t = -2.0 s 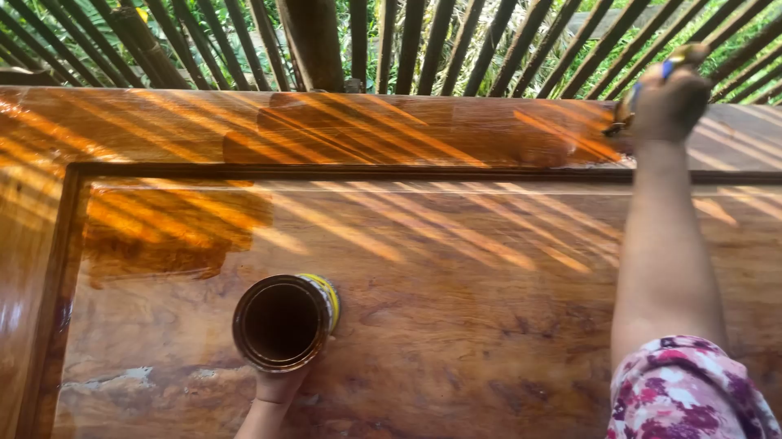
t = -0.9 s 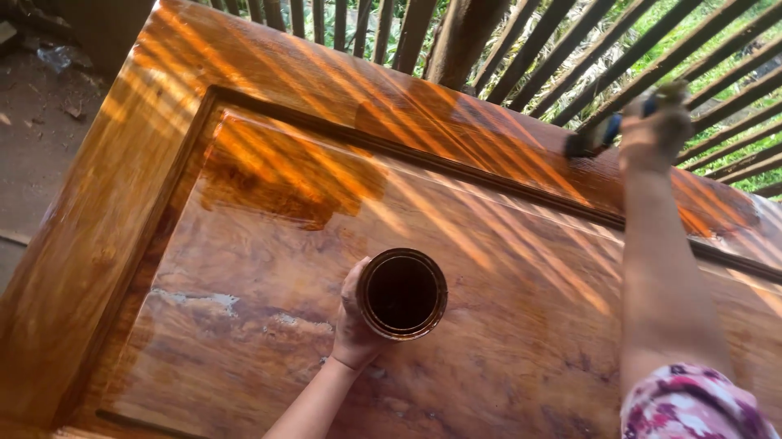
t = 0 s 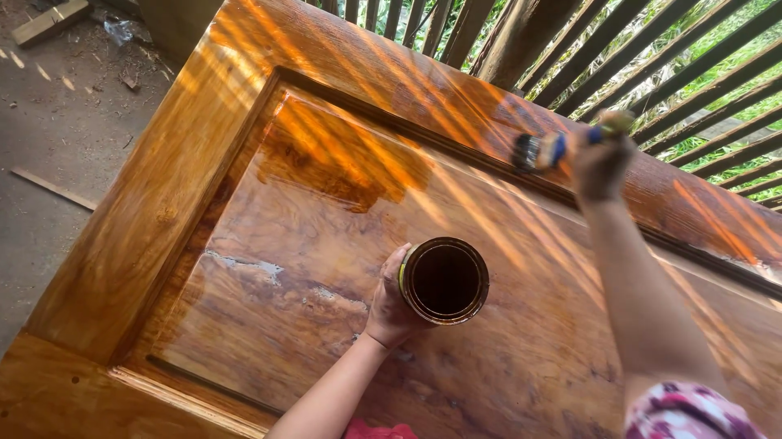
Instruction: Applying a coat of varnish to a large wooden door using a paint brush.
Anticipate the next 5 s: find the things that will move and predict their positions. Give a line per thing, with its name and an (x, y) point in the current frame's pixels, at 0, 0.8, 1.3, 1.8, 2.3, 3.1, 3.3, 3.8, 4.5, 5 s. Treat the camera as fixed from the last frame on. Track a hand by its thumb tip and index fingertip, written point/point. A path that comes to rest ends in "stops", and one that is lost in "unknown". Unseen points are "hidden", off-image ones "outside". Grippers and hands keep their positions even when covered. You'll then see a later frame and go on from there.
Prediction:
open varnish can with yellow label: (444, 280) (445, 280) (422, 282) (417, 280) (394, 304) (406, 310) (409, 312) (414, 315) (380, 305) (394, 313)
paint brush with blue and yellow handle: (567, 143) (463, 71) (666, 168) (773, 233) (509, 170) (565, 215) (481, 175) (375, 118) (702, 260) (532, 177)
left hand: (449, 306)/(404, 252) (449, 306)/(403, 250) (434, 302)/(393, 252) (432, 307)/(393, 256) (413, 323)/(386, 273) (418, 326)/(382, 276) (419, 328)/(379, 274) (422, 330)/(375, 277) (397, 319)/(389, 283) (409, 321)/(387, 276)
right hand: (584, 130)/(590, 128) (470, 50)/(485, 51) (693, 158)/(708, 151) outside (502, 181)/(509, 175) (559, 226)/(557, 222) (480, 188)/(472, 184) (372, 136)/(366, 129) (697, 275)/(691, 271) (525, 188)/(525, 184)

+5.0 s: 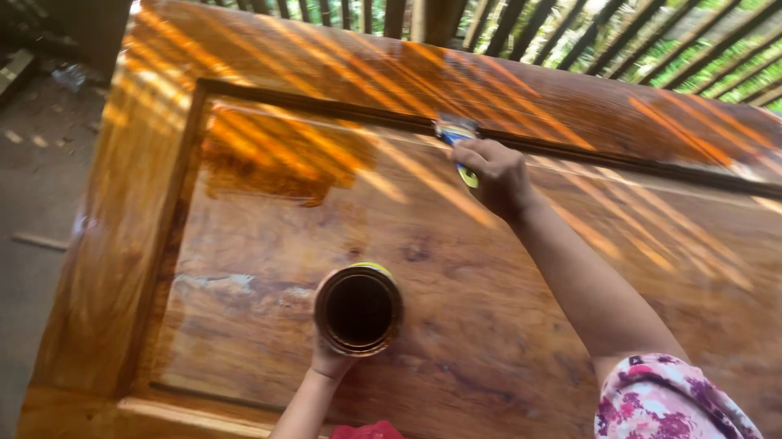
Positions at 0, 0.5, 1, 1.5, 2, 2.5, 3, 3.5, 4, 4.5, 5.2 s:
open varnish can with yellow label: (358, 310) (368, 315) (357, 312) (360, 311) (369, 311) (358, 311) (364, 314) (370, 313) (378, 310) (393, 315) outside
paint brush with blue and yellow handle: (459, 146) (307, 114) (624, 183) (493, 133) (332, 78) (627, 160) (597, 172) (297, 114) (462, 150) (618, 299) outside
left hand: (374, 314)/(344, 276) (380, 321)/(320, 288) (375, 323)/(326, 285) (377, 319)/(320, 289) (380, 319)/(314, 286) (375, 321)/(327, 285) (379, 322)/(326, 288) (376, 324)/(312, 291) (387, 328)/(322, 296) (414, 342)/(357, 302) outside
right hand: (456, 159)/(453, 155) (312, 121)/(309, 117) (633, 192)/(642, 190) (485, 129)/(491, 121) (323, 78)/(335, 73) (633, 161)/(643, 157) (597, 172)/(607, 170) (286, 113)/(301, 113) (463, 151)/(470, 142) (658, 300)/(649, 289) outside

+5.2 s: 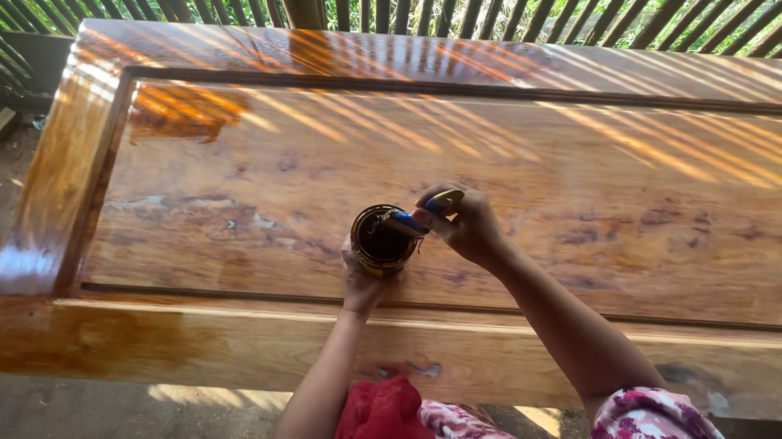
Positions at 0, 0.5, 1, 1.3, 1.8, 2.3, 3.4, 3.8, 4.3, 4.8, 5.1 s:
open varnish can with yellow label: (382, 239) (440, 226) (485, 215) (554, 206) (622, 195) (618, 191) (587, 169) (586, 162) (586, 151) stops
paint brush with blue and yellow handle: (418, 217) (456, 223) (506, 205) (578, 202) (659, 188) (658, 171) (600, 135) (608, 124) (646, 85) (697, 81) (668, 102)
left hand: (405, 264)/(357, 229) (455, 244)/(435, 213) (507, 246)/(476, 203) (576, 240)/(543, 196) (641, 224)/(603, 186) (638, 214)/(593, 181) (595, 181)/(561, 153) (595, 179)/(559, 149) stops
right hand: (415, 213)/(419, 207) (451, 234)/(453, 222) (493, 211)/(501, 204) (564, 218)/(571, 208) (647, 198)/(657, 192) (647, 180)/(652, 171) (604, 133)/(608, 124) (620, 120)/(621, 113) (640, 100)/(649, 89) (690, 78)/(697, 70) (667, 94)/(670, 91)

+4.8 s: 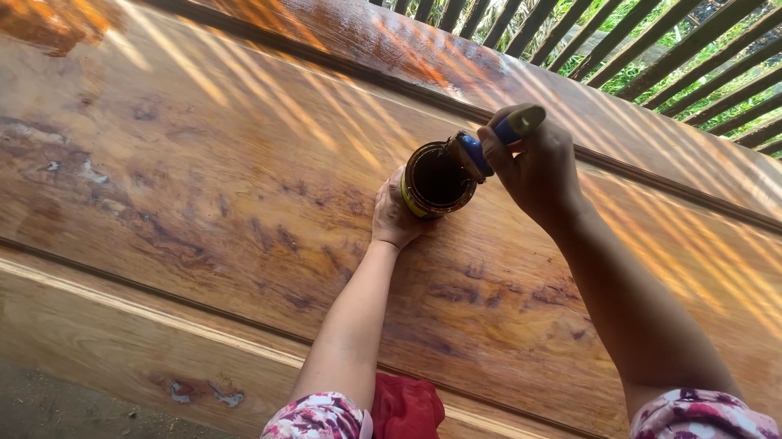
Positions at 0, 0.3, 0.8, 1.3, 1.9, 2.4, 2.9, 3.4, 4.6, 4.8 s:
open varnish can with yellow label: (437, 179) (440, 180) (436, 178) (441, 175) (403, 177) (410, 179) (415, 185) (398, 185) (421, 177) (422, 180)
paint brush with blue and yellow handle: (489, 140) (475, 156) (497, 171) (558, 120) (716, 152) (614, 97) (510, 21) (772, 156) (542, 80) (485, 44)
left hand: (441, 215)/(404, 168) (442, 212)/(405, 168) (442, 209)/(405, 164) (445, 204)/(407, 161) (426, 210)/(396, 169) (424, 212)/(396, 172) (424, 209)/(393, 168) (423, 218)/(393, 170) (423, 213)/(378, 162) (422, 214)/(378, 162)
right hand: (481, 134)/(493, 127) (475, 146)/(483, 144) (529, 160)/(526, 160) (594, 127)/(587, 130) (740, 133)/(752, 136) (603, 84)/(605, 81) outside/(525, 2) outside (553, 59)/(562, 58) (495, 26)/(507, 22)

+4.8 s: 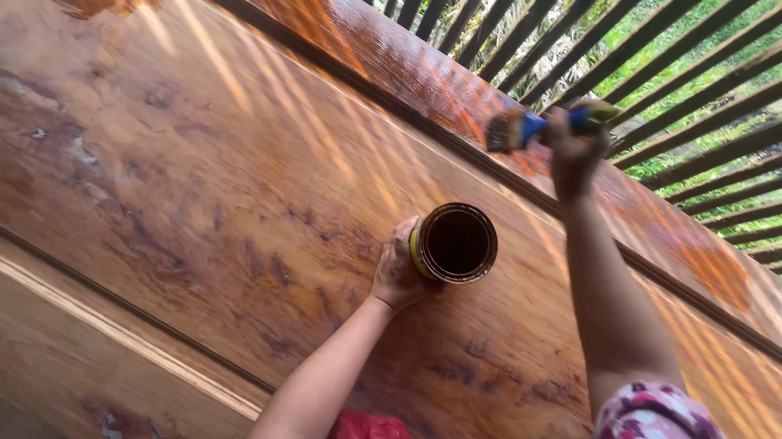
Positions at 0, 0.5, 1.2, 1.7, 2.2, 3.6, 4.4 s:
open varnish can with yellow label: (455, 244) (458, 241) (447, 243) (442, 237) (443, 248) (430, 244) (441, 247)
paint brush with blue and yellow handle: (544, 126) (505, 132) (602, 200) (723, 263) (543, 118) (775, 263) (567, 138)
left hand: (447, 277)/(414, 218) (449, 275)/(415, 215) (454, 269)/(433, 220) (453, 270)/(420, 219) (455, 279)/(422, 226) (451, 286)/(438, 238) (455, 288)/(435, 232)
right hand: (557, 111)/(570, 110) (508, 118)/(517, 117) (616, 194)/(633, 197) (710, 244)/(704, 245) (555, 110)/(556, 115) (771, 260)/outside (587, 125)/(588, 127)

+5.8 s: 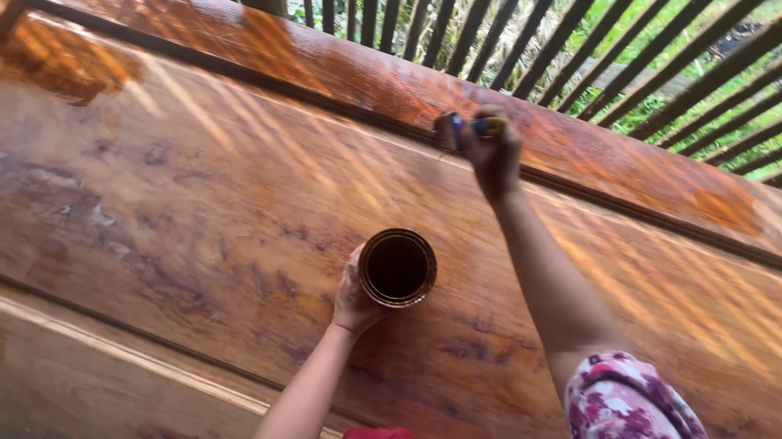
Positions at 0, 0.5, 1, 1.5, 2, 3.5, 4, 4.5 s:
open varnish can with yellow label: (397, 267) (402, 269) (401, 265) (402, 262) (411, 268) stops
paint brush with blue and yellow handle: (467, 128) (447, 136) (415, 141) (498, 186) (362, 139) (421, 150) (449, 161) (462, 162)
left hand: (405, 289)/(369, 244) (407, 290)/(373, 247) (406, 287)/(372, 247) (407, 286)/(372, 241) (414, 287)/(379, 244) stops
right hand: (467, 122)/(477, 118) (447, 131)/(456, 126) (422, 155)/(424, 148) (500, 195)/(489, 194) (365, 158)/(357, 152) (421, 171)/(415, 163) (454, 182)/(444, 177) (467, 176)/(459, 175)

